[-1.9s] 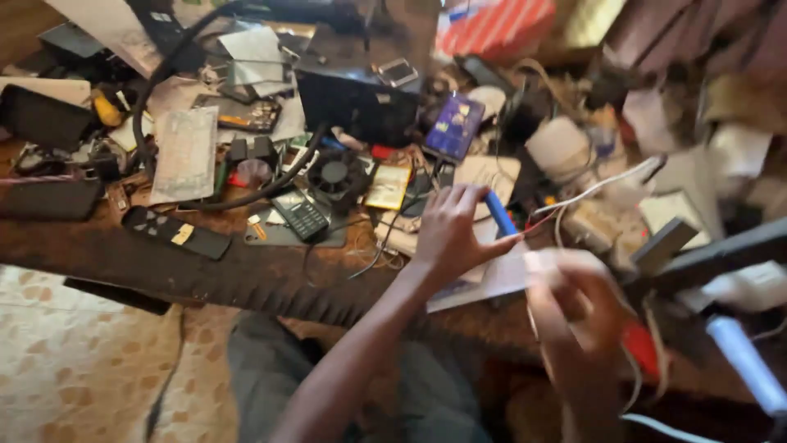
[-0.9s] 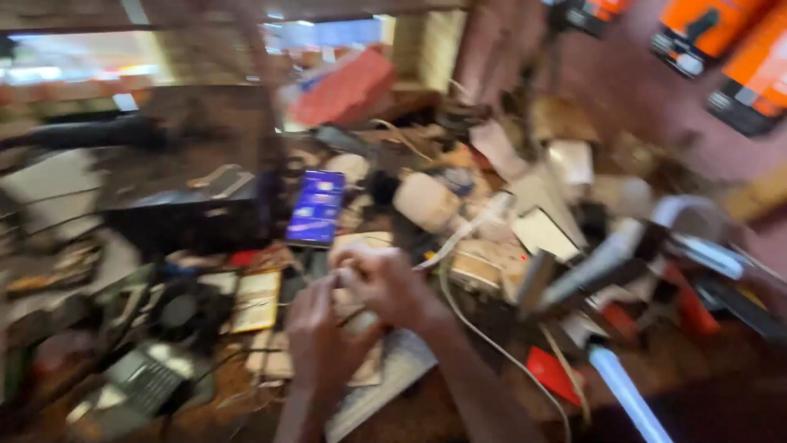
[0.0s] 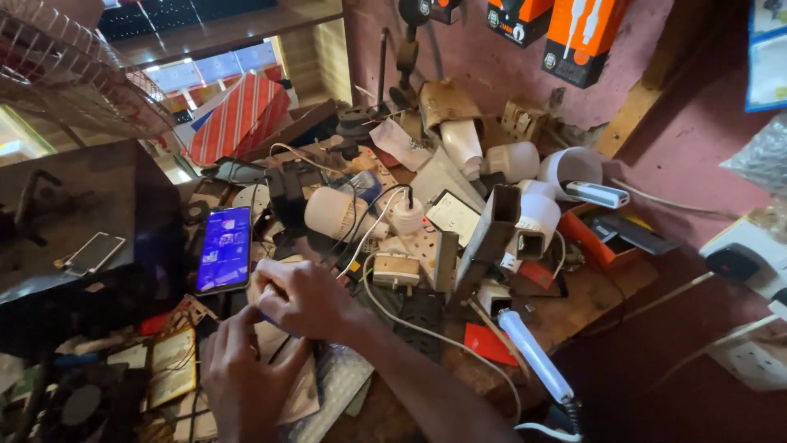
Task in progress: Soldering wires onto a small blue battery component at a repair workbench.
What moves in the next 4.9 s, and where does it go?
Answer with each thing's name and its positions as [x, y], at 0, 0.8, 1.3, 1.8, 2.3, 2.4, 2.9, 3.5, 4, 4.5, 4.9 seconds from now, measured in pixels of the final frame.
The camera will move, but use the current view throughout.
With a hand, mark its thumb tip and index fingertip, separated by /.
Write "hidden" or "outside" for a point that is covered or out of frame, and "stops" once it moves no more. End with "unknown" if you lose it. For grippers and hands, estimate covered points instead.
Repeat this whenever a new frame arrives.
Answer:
small blue cylindrical battery: hidden [275, 318] [278, 321] [277, 321] [280, 323] [278, 324] [270, 302] [279, 258] [261, 268] stops
white cable with thin wire leads: [368, 233] [353, 237] [359, 240] [360, 241] [362, 240] [362, 240] [360, 232] [354, 221] [337, 228] stops
left hand: [302, 331]/[265, 309] [309, 336]/[257, 304] [306, 334]/[255, 303] [303, 335]/[255, 304] [306, 334]/[259, 303] [305, 335]/[258, 303] [300, 317]/[258, 288] [265, 255]/[285, 253] [254, 266]/[273, 261] [260, 265]/[277, 264] [261, 265]/[278, 269]
right hand: [266, 295]/[269, 295] [265, 286]/[254, 291] [259, 296]/[259, 303] [267, 296]/[259, 303] [263, 302]/[252, 304] [260, 307]/[249, 304] [291, 253]/[277, 259] [298, 250]/[284, 256] [279, 264]/[262, 264] [271, 271]/[265, 268] [268, 284]/[257, 269]

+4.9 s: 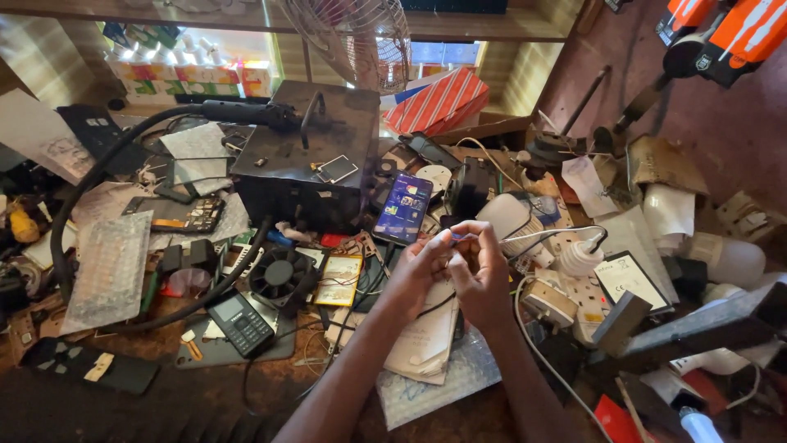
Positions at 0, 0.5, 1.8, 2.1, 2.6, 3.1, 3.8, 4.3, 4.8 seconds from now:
left hand: [451, 233]/[455, 243] [449, 234]/[460, 242] [463, 248]/[457, 232] [465, 246]/[458, 233] [459, 247]/[456, 228] [459, 251]/[452, 232] [459, 243]/[460, 238] stops
right hand: [456, 252]/[453, 235] [453, 251]/[449, 233] [464, 261]/[459, 242] [463, 262]/[458, 242] [457, 259]/[457, 240] [455, 263]/[454, 242] [463, 250]/[459, 241] [461, 248]/[459, 247] [464, 250]/[460, 251]

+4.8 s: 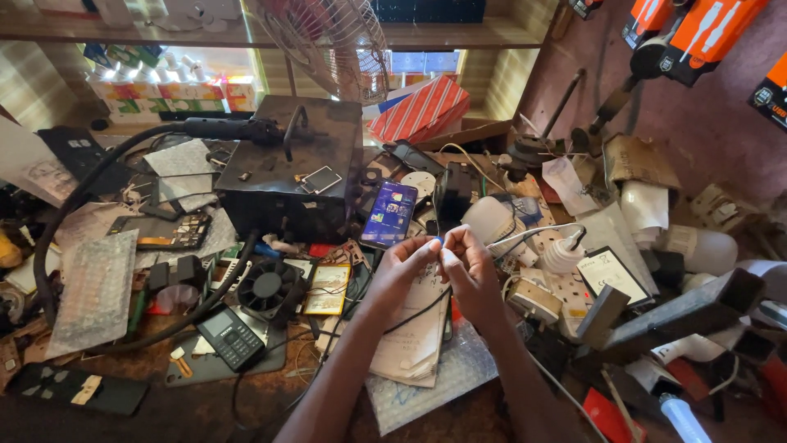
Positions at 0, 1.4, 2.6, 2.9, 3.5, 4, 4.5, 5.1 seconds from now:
left hand: [442, 244]/[444, 240] [449, 247]/[444, 240] [455, 254]/[445, 240] [456, 254]/[446, 240] [461, 258]/[445, 237] [458, 258]/[445, 239] [458, 258]/[443, 239] [451, 253]/[440, 241]
right hand: [446, 251]/[442, 252] [432, 256]/[429, 235] [438, 242]/[438, 245] [440, 242]/[442, 247] [447, 251]/[443, 246] [448, 250]/[441, 246] [437, 243]/[442, 244] [433, 254]/[433, 234]

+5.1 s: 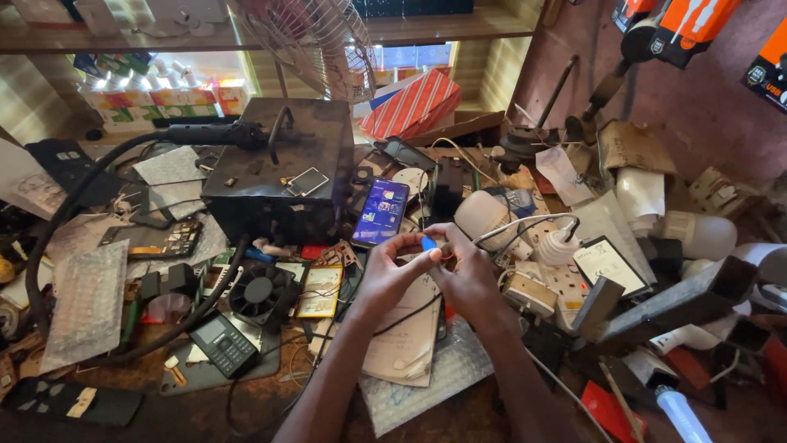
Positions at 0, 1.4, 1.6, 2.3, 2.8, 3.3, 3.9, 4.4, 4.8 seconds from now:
right hand: [426, 255]/[425, 235] [434, 264]/[418, 239] [435, 265]/[416, 239] [439, 269]/[419, 243] [435, 266]/[419, 243] [435, 269]/[418, 243] [433, 267]/[415, 241] [437, 270]/[416, 243] [421, 256]/[419, 240]

